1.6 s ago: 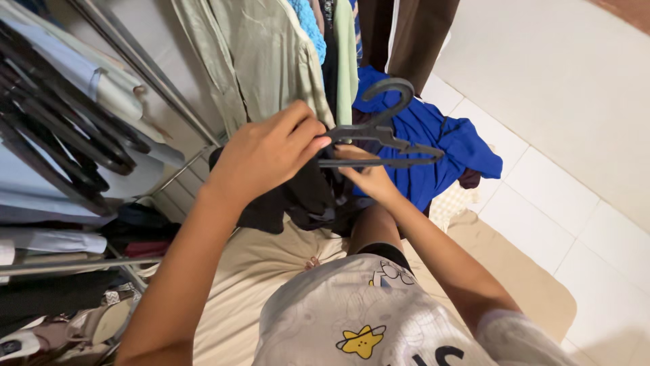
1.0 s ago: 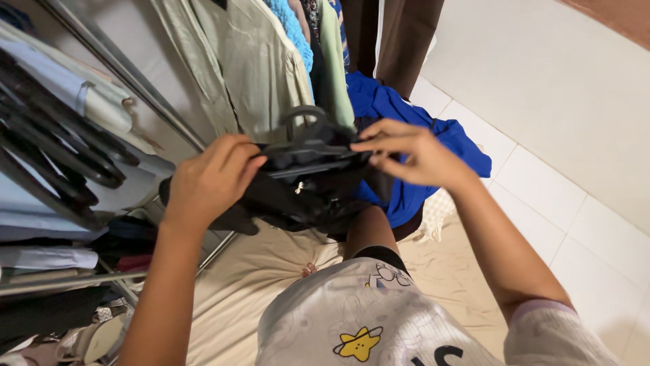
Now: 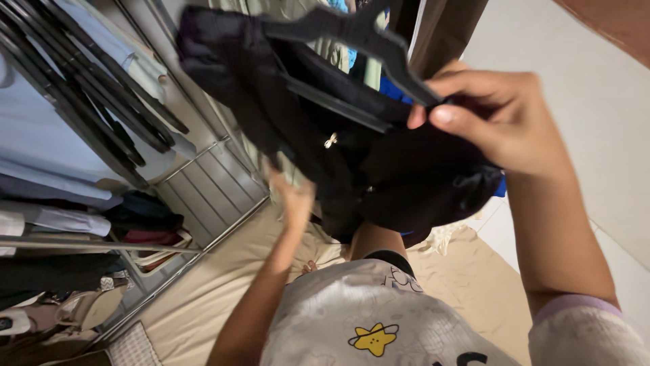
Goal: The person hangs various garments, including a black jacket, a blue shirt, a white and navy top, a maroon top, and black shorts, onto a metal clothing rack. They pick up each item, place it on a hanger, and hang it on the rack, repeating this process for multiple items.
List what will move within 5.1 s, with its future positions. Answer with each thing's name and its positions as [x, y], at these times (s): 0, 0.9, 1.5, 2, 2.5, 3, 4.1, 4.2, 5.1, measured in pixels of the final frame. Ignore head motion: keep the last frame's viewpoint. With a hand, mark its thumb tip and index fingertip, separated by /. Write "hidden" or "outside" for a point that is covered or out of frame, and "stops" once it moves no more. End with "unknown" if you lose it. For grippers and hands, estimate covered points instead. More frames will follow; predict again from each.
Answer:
black jacket: [350, 153] [322, 99] [261, 76] [261, 59] stops
black plastic hanger: [345, 51] outside outside hidden hidden hidden hidden hidden outside
royal blue top: [498, 186] [498, 186] [498, 186] [498, 186] [413, 159] [401, 184] [426, 149] [410, 125] [245, 224]
left hand: [305, 182]/[269, 160] [282, 140]/[279, 134] [268, 160]/[265, 158] [256, 231]/[264, 230] [274, 225]/[281, 227] [283, 226]/[289, 227] [365, 209]/[363, 199] [342, 216]/[343, 206] [90, 288]/[78, 288]
right hand: [436, 113]/[423, 104] [379, 32]/outside [285, 7]/outside [458, 25]/[446, 35] [405, 180]/[422, 176] [414, 188]/[416, 182] [509, 105]/[489, 113] [524, 56]/[503, 64] [123, 75]/[140, 82]

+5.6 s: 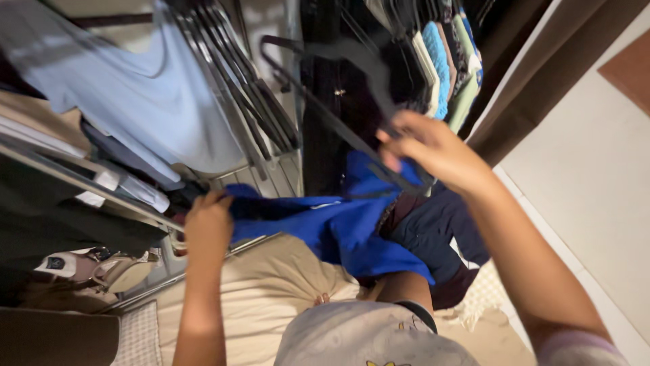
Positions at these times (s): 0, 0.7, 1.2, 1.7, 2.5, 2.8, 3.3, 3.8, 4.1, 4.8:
royal blue top: [330, 224] [411, 238] [427, 217] [438, 233] [453, 231] [457, 229] [579, 210] [452, 155] [417, 176] [356, 138]
black plastic hanger: [350, 97] [411, 185] [374, 153] [395, 171] [399, 168] [395, 168] [431, 117] [547, 79] [447, 43] hidden
left hand: [223, 211]/[230, 198] [358, 179]/[361, 170] [335, 167]/[320, 161] [355, 172]/[342, 163] [360, 174]/[348, 165] [361, 174]/[348, 165] [358, 171]/[309, 137] [326, 176]/[330, 170] [335, 192]/[309, 169] [316, 220]/[309, 207]
right hand: [393, 142]/[384, 141] [483, 217]/[472, 202] [529, 179]/[517, 171] [488, 197]/[476, 177] [496, 174]/[492, 159] [494, 189]/[488, 167] [503, 174]/[495, 160] outside [520, 88]/[523, 72] unknown

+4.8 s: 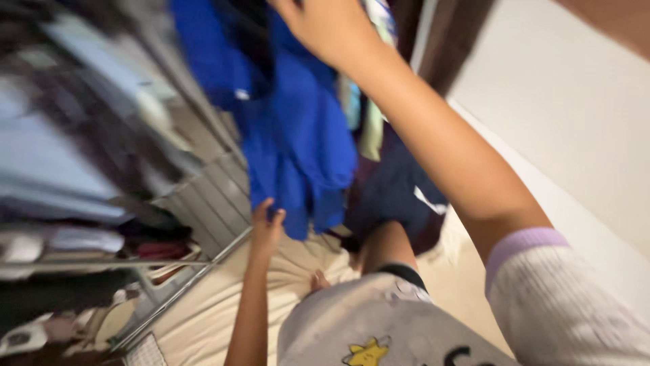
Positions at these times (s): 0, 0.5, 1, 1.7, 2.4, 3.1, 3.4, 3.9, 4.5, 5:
royal blue top: [289, 122] [270, 116] stops
navy top with white collar: [396, 188] [396, 188] [397, 174] [390, 178] [394, 210] [229, 269] [216, 285] [208, 232] [264, 212] [275, 233]
black plastic hanger: hidden hidden hidden hidden hidden hidden [135, 92] [252, 69] [318, 184] [318, 191]
left hand: [282, 213]/[271, 202] [294, 229]/[293, 223] [305, 234]/[307, 228] [330, 224]/[333, 217] [345, 215]/[341, 203] [178, 237]/[189, 230] [200, 224]/[188, 210] [173, 197]/[162, 197] [242, 162]/[235, 153] [259, 155]/[253, 146]

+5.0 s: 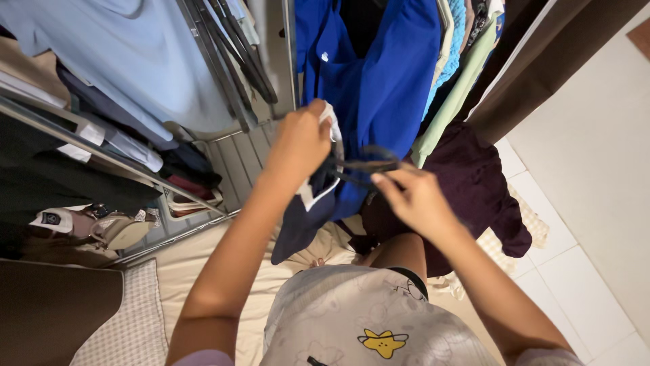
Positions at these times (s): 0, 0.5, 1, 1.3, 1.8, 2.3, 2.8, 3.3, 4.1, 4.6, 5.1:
navy top with white collar: [308, 198] [345, 178] [358, 207] [377, 204] [379, 210] [365, 187] [433, 107] [377, 89] [405, 88] stops
black plastic hanger: [371, 173] [405, 172] [406, 197] [374, 169] [370, 182] [351, 146] outside hidden hidden hidden hidden
maroon top: [457, 188] [457, 188] [457, 188] [457, 188] [457, 188] [457, 188] [457, 188] [457, 188] [457, 188] [457, 188] [558, 163]
left hand: [330, 119]/[326, 109] [332, 162]/[338, 146] [323, 185]/[333, 163] [296, 181]/[304, 162] [302, 177]/[310, 160] [259, 112]/[265, 113] [344, 98]/[316, 71] [327, 92]/[307, 76] [321, 96]/[322, 100] [278, 126]/[279, 131] [327, 218]/[324, 222]
right hand: [376, 179]/[376, 174] [415, 161]/[394, 157] [365, 191]/[357, 178] [438, 190]/[410, 162] [429, 210]/[420, 186] [410, 192]/[397, 174] [479, 28]/outside outside [573, 235]/[561, 227] [450, 195]/[454, 195] [434, 196]/[437, 189]

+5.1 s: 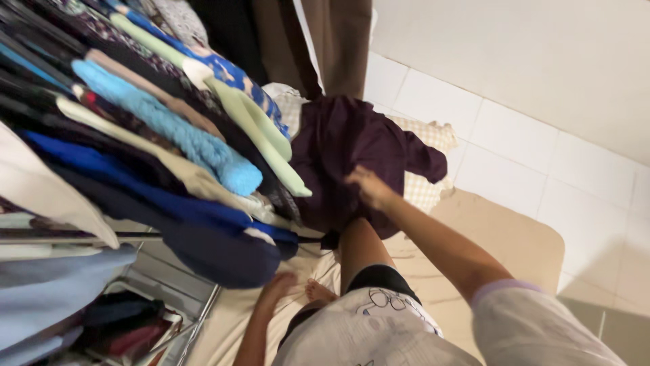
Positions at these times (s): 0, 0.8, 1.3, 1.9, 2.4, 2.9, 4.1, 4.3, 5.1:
maroon top: [350, 163] outside hidden outside outside outside outside outside outside
black plastic hanger: hidden hidden hidden hidden hidden hidden [102, 244] [213, 230] [251, 222]
left hand: [280, 266]/[283, 268] [339, 238]/[343, 231] [341, 212]/[338, 195] [263, 188]/[246, 170] [234, 241]/[252, 238] outside/[90, 348] outside [98, 340]/[111, 328] [240, 250]/[210, 243]
right hand: [345, 178]/[345, 168] [386, 177]/[376, 172] [416, 169]/[401, 157] [426, 99]/[403, 96] [347, 59]/[330, 57] [263, 232]/[258, 231] [100, 258]/[88, 231] [227, 218]/[219, 201] [262, 208]/[265, 199]

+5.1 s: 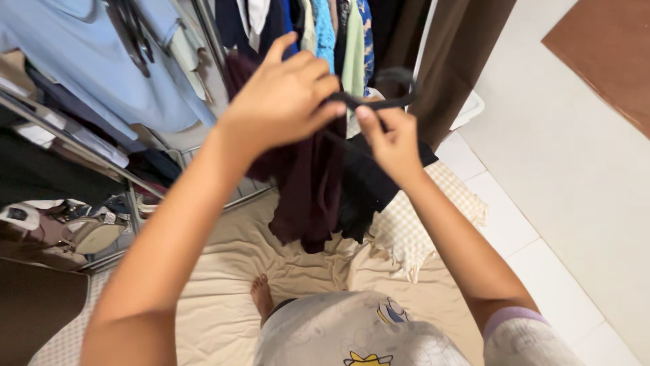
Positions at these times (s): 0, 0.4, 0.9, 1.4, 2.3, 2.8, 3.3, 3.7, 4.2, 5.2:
maroon top: [300, 168] [300, 151] [280, 137] [252, 152] [171, 116] [143, 49] [151, 43] [240, 50] [277, 74] [277, 74]
black plastic hanger: [350, 107] [384, 66] [312, 73] [300, 101] [256, 31] hidden hidden hidden hidden hidden
black shorts: [366, 188] [366, 188] [366, 188] [366, 188] [366, 188] [366, 188] [366, 188] [366, 188] [366, 188] [380, 177]
left hand: [337, 111]/[328, 93] [349, 59]/[330, 45] [270, 52]/[249, 38] [271, 95]/[259, 82] [251, 90]/[232, 57] [255, 141]/[252, 131] [260, 143]/[249, 120] [282, 139]/[257, 108] [272, 137]/[261, 137] [237, 196]/[249, 203]
right hand: [360, 106]/[360, 110] [371, 156]/[366, 152] [375, 113]/[368, 97] [354, 128]/[338, 108] [278, 65]/[275, 50] outside unknown

